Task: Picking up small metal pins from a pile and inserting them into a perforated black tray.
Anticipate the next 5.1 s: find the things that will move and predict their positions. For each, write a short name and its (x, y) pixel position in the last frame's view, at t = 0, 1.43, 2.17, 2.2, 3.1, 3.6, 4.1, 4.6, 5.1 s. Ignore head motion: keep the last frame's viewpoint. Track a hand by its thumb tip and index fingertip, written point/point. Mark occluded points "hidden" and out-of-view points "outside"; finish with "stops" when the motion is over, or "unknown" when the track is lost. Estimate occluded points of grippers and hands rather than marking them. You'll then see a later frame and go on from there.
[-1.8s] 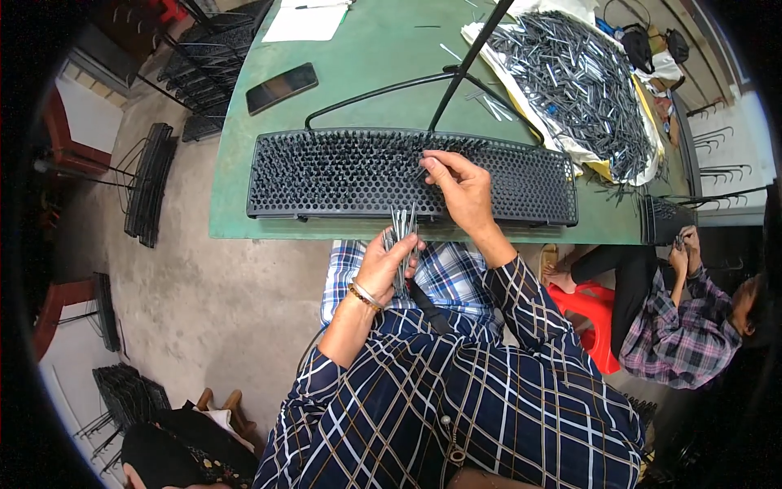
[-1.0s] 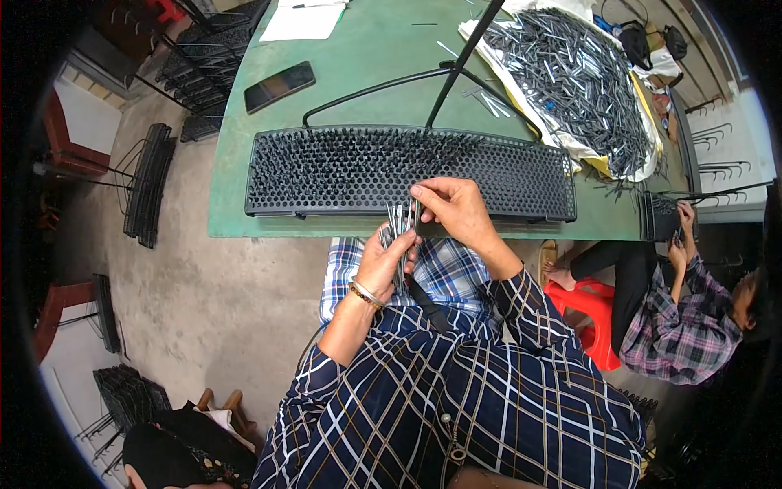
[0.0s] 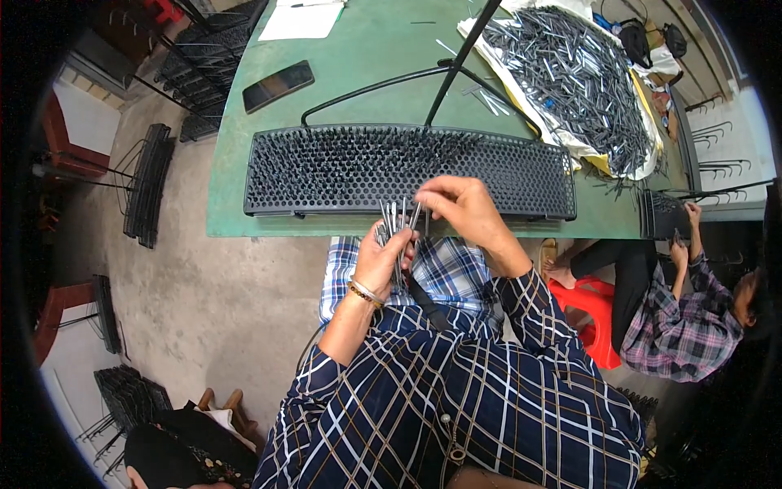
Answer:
bundle of metal pins: (396, 236) (379, 241) hidden hidden (377, 241) (376, 239) (376, 237) (371, 235) (380, 240)
small metal pin: (415, 216) (397, 193) hidden hidden hidden hidden hidden hidden hidden
small metal pin: hidden (398, 221) hidden hidden (394, 229) (394, 225) (393, 222) (388, 206) (368, 175)
right hand: (424, 195)/(421, 193) (402, 173)/(402, 173) (367, 170)/(369, 160) (366, 170)/(369, 160) (364, 176)/(363, 164) (365, 182)/(362, 169) (369, 180)/(363, 168) (388, 184)/(386, 179) (375, 170)/(375, 163)

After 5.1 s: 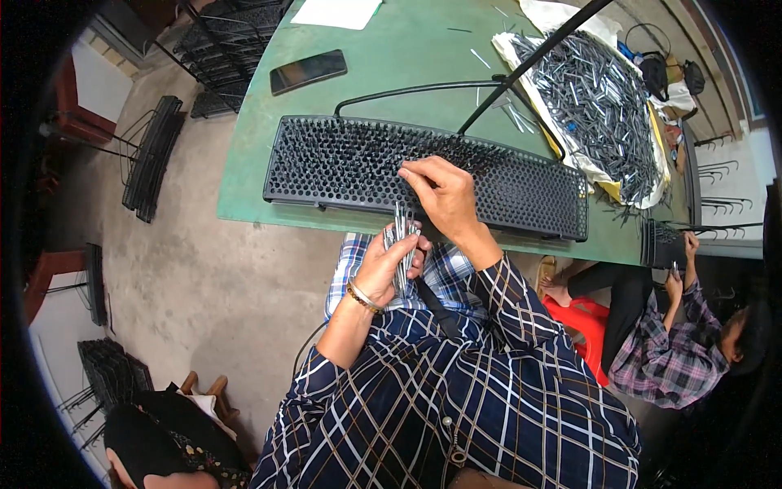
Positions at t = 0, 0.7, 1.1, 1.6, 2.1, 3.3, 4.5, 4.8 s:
bundle of metal pins: (402, 242) (403, 244) (402, 243) (399, 247) hidden (388, 251) (390, 249) (387, 244)
small metal pin: hidden hidden hidden (404, 212) (393, 173) hidden hidden hidden
right hand: (408, 172)/(408, 164) (410, 175)/(412, 163) (409, 180)/(411, 166) (404, 191)/(404, 195) (405, 157)/(409, 152) (420, 164)/(416, 168) (395, 179)/(398, 168) (414, 197)/(415, 187)

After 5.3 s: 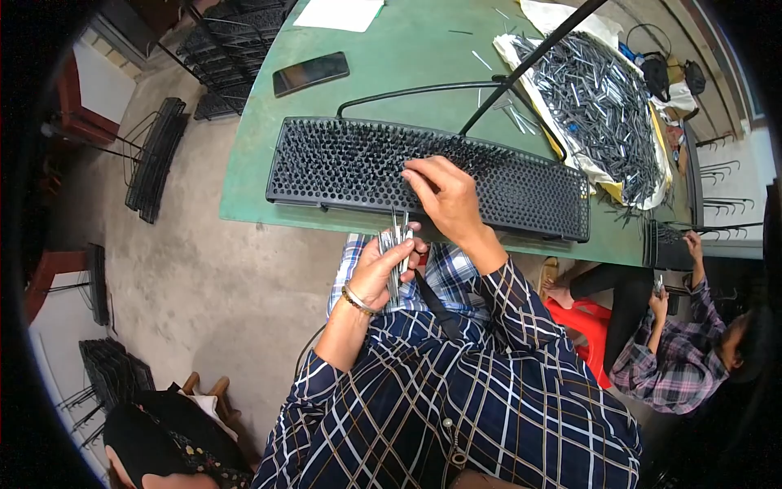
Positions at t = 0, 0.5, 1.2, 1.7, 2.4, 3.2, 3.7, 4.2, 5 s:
bundle of metal pins: (395, 251) (397, 250) (402, 251) (387, 264) (397, 295) (403, 262) stops
small metal pin: hidden hidden hidden hidden (409, 282) (434, 182) (421, 176) stops
left hand: (410, 242)/(416, 226) (413, 243)/(419, 226) (420, 246)/(426, 228) (403, 255)/(410, 240) (412, 293)/(418, 288) (417, 257)/(424, 251) stops
right hand: (411, 175)/(413, 165) (408, 187)/(407, 173) (428, 172)/(426, 169) (416, 184)/(420, 176) (405, 266)/(402, 269) (449, 171)/(443, 166) (432, 176)/(429, 168) stops

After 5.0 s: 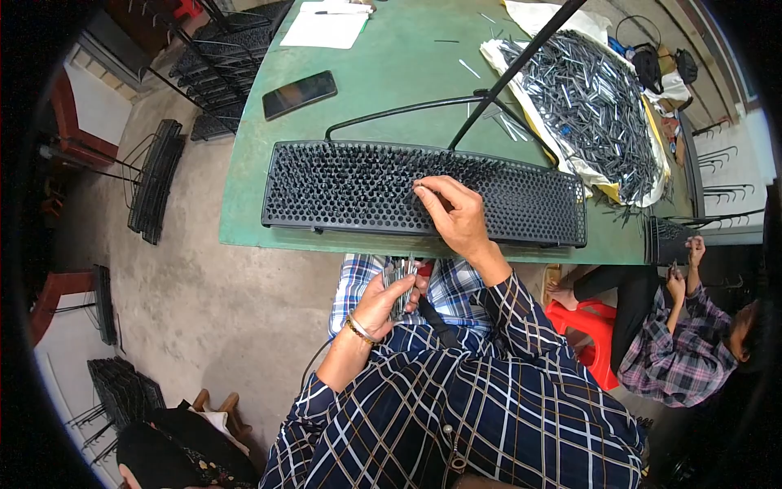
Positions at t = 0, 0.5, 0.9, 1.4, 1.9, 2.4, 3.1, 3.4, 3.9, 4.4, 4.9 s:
small metal pin: hidden hidden hidden hidden hidden hidden hidden (407, 263) (429, 238) (420, 196) hidden
left hand: (413, 278)/(418, 267) (416, 281)/(423, 272) (418, 282)/(425, 273) (422, 285)/(428, 273) (421, 283)/(428, 273) (417, 278)/(419, 266) (400, 268)/(405, 259) (400, 266)/(406, 259) (412, 266)/(417, 260) (421, 271)/(424, 259) (418, 271)/(423, 254)
right hand: (423, 191)/(422, 184) (420, 196)/(420, 189) (414, 201)/(413, 193) (415, 203)/(412, 188) (414, 205)/(407, 194) (411, 201)/(410, 193) (421, 216)/(421, 206) (410, 304)/(406, 290) (435, 226)/(433, 219) (429, 193)/(431, 184) (411, 234)/(409, 231)

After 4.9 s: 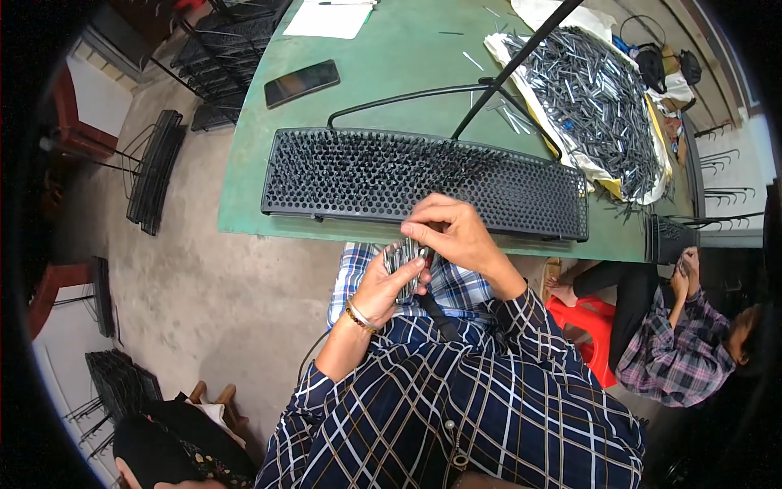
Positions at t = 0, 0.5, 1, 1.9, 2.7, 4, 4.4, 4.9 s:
bundle of metal pins: (403, 265) (403, 265) (394, 262) (381, 262) (374, 260) (387, 265) (376, 257) (383, 264)
small metal pin: (407, 243) (410, 170) hidden hidden hidden hidden hidden hidden
small metal pin: hidden hidden hidden hidden hidden hidden (384, 238) (395, 182)
left hand: (419, 260)/(424, 243) (417, 260)/(422, 245) (410, 259)/(414, 243) (394, 252)/(399, 242) (387, 249)/(392, 238) (400, 259)/(403, 248) (392, 247)/(394, 236) (397, 253)/(395, 241)
right hand: (413, 223)/(411, 219) (421, 169)/(421, 163) (411, 186)/(416, 178) (390, 178)/(389, 171) (396, 180)/(392, 172) (383, 203)/(379, 188) (395, 237)/(392, 232) (404, 184)/(404, 173)

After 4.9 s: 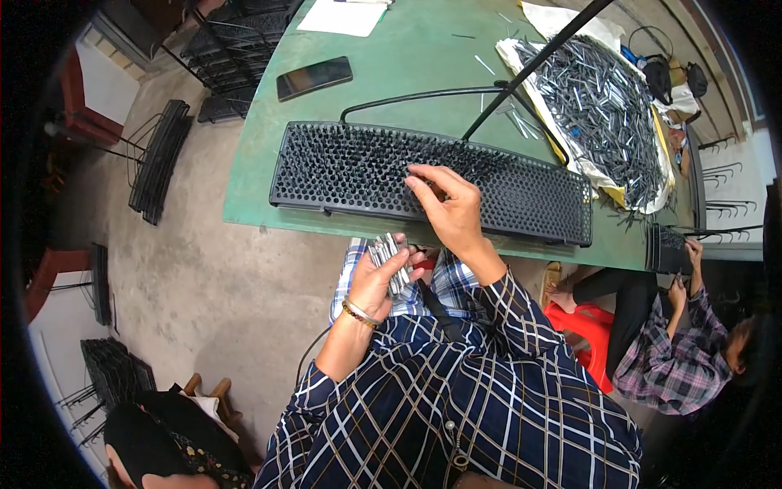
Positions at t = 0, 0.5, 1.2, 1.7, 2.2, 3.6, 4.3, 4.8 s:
small metal pin: hidden hidden (396, 227) (374, 194) hidden hidden hidden hidden
small metal pin: hidden hidden hidden hidden hidden hidden (386, 233) (397, 187)
right hand: (415, 182)/(415, 170) (402, 194)/(403, 181) (412, 220)/(407, 218) (381, 192)/(383, 180) (380, 198)/(383, 186) (386, 220)/(381, 207) (388, 215)/(388, 205) (403, 186)/(404, 180)

